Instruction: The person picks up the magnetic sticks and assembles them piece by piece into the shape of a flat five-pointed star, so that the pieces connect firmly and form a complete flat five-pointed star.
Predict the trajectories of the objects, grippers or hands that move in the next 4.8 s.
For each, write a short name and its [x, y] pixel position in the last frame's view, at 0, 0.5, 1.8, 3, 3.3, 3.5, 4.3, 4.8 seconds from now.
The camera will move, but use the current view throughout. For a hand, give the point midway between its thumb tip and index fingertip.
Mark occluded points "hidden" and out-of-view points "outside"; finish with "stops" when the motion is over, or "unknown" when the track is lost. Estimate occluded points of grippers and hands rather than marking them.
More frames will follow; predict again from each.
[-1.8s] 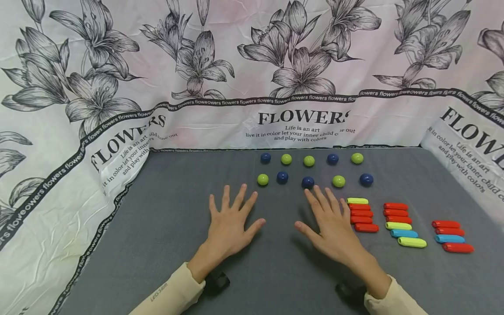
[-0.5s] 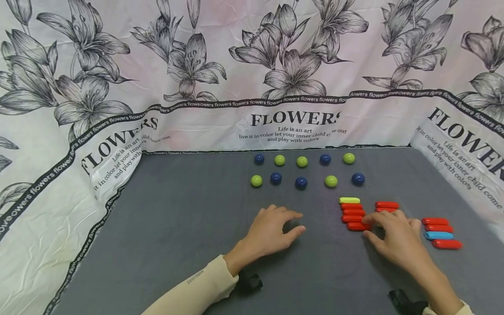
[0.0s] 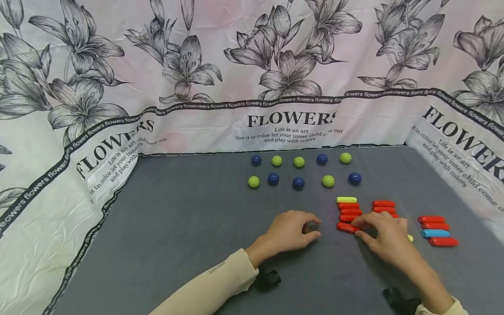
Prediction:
red magnetic stick: [348, 227] [328, 234] [268, 230] [259, 229] stops
blue magnetic ball: [298, 183] [298, 183] [298, 183] [298, 183] [296, 190] [296, 192] [288, 206] [281, 216]
left hand: [324, 229] [327, 234] [269, 232] [262, 232] stops
right hand: [356, 230] [334, 234] [276, 229] [296, 183] [295, 187] [295, 189] [286, 205] [279, 216]

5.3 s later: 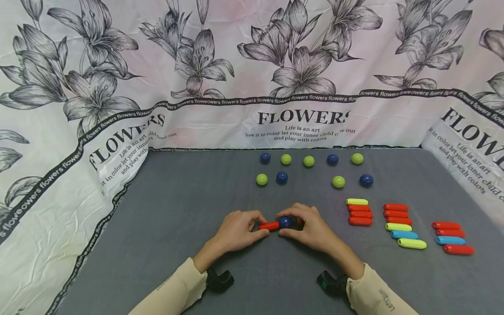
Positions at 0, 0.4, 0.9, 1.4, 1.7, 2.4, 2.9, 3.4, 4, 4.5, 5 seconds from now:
right hand: [281, 224] [282, 223] [283, 221] [283, 219] [284, 218] [284, 218] [284, 218] [285, 216] [319, 212] [355, 220] [363, 222]

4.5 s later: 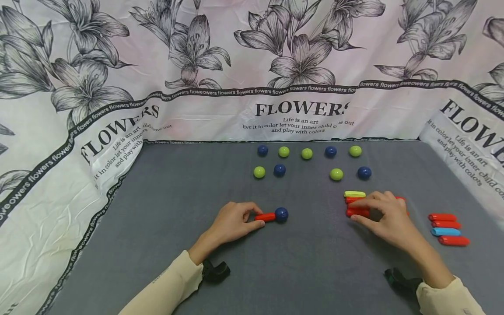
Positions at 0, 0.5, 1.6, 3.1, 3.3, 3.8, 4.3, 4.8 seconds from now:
red magnetic stick: [265, 217] [265, 218] [265, 217] [264, 215] [263, 215] [258, 212] [259, 205] [256, 204]
blue magnetic ball: [281, 214] [282, 215] [281, 216] [279, 222] [278, 222] [265, 222] [261, 222] [257, 221]
red magnetic stick: [358, 213] [356, 214] [323, 219] [296, 220] [295, 221] [281, 228] [276, 231] [271, 230]
right hand: [353, 213] [361, 216] [324, 220] [298, 221] [297, 222] [285, 231] [277, 234] [279, 222]

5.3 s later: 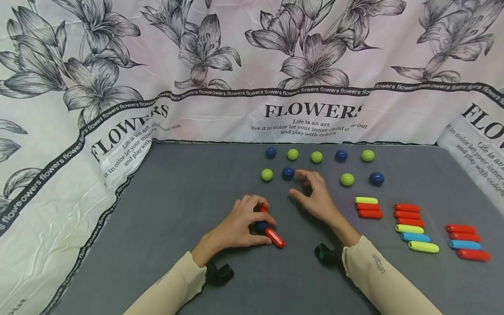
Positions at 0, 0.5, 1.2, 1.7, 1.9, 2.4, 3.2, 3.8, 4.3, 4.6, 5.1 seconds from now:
red magnetic stick: [264, 211] [264, 212] [263, 211] [263, 211] [262, 209] [252, 200] [250, 199] [252, 197] [254, 190] [257, 188] [257, 194]
blue magnetic ball: [261, 227] [258, 228] [259, 225] [259, 225] [257, 225] [253, 214] [252, 212] [253, 208] [254, 204] [254, 201] [248, 205]
red magnetic stick: [274, 237] [274, 237] [273, 234] [270, 234] [272, 232] [267, 219] [267, 216] [268, 213] [267, 211] [265, 213] [255, 221]
blue magnetic ball: [288, 173] [288, 177] [291, 188] [291, 190] [289, 195] [285, 208] [283, 219] [281, 217] [279, 219] [275, 222] [261, 235]
left hand: [278, 233] [278, 235] [276, 228] [275, 229] [277, 231] [272, 219] [271, 215] [271, 210] [270, 208] [271, 212] [263, 204]
right hand: [296, 182] [290, 177] [292, 187] [291, 190] [290, 194] [287, 208] [283, 220] [285, 214] stops

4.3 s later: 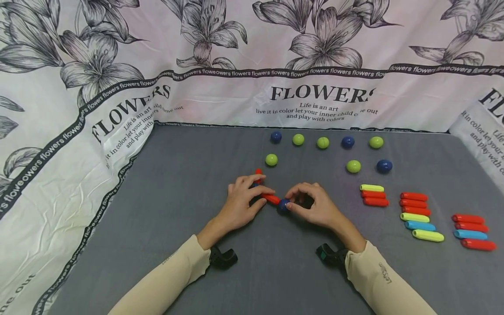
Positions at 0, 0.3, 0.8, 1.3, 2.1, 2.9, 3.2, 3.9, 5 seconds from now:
red magnetic stick: [258, 177] [262, 175] [262, 181] [257, 188] [258, 190] [258, 189] [256, 187] [254, 190] [255, 195]
blue magnetic ball: [258, 190] [258, 188] [253, 192] [247, 195] [245, 195] [245, 195] [245, 195] [245, 198] hidden
red magnetic stick: [271, 198] [270, 200] [259, 208] [249, 215] [248, 217] [249, 217] [249, 217] [252, 220] [256, 226]
blue magnetic ball: [283, 207] [280, 210] [265, 223] [251, 229] [250, 232] [251, 233] [253, 233] [257, 236] [265, 243]
green magnetic ball: [271, 160] [271, 160] [271, 160] [271, 160] [270, 162] [271, 181] [267, 179] [262, 180] [261, 184]
red magnetic stick: [376, 202] [376, 202] [376, 202] [376, 202] [376, 202] [376, 202] [376, 202] [376, 202] [334, 206]
left hand: [274, 195] [275, 199] [267, 191] [262, 185] [263, 190] [265, 190] [263, 187] stops
right hand: [290, 202] [290, 205] [291, 203] [291, 198] [274, 162] [274, 182] [275, 179] [303, 198] [333, 206]

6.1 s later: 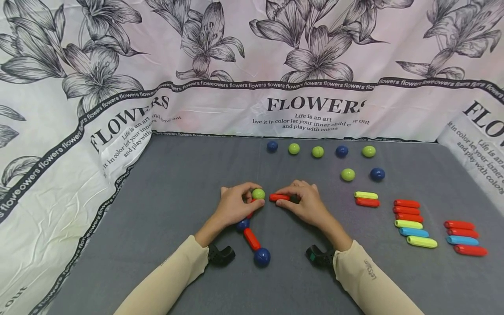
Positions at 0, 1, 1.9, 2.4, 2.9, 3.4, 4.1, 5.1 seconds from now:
blue magnetic ball: [243, 225] [242, 226] [244, 227] [243, 231] [244, 235] stops
red magnetic stick: [251, 239] [251, 241] [254, 241] [256, 244] stops
blue magnetic ball: [261, 257] [260, 260] [265, 258] [270, 259] [272, 262] stops
green magnetic ball: [258, 194] [261, 196] [255, 194] [250, 197] stops
red magnetic stick: [280, 198] [277, 199] [271, 195] [266, 195] stops
green magnetic ball: [347, 175] [347, 175] [347, 175] [347, 175] [347, 174] [327, 180] [289, 193] [280, 192]
right hand: [279, 199] [277, 200] [284, 192] [314, 171] [347, 171] [326, 179] [290, 195] [283, 194]

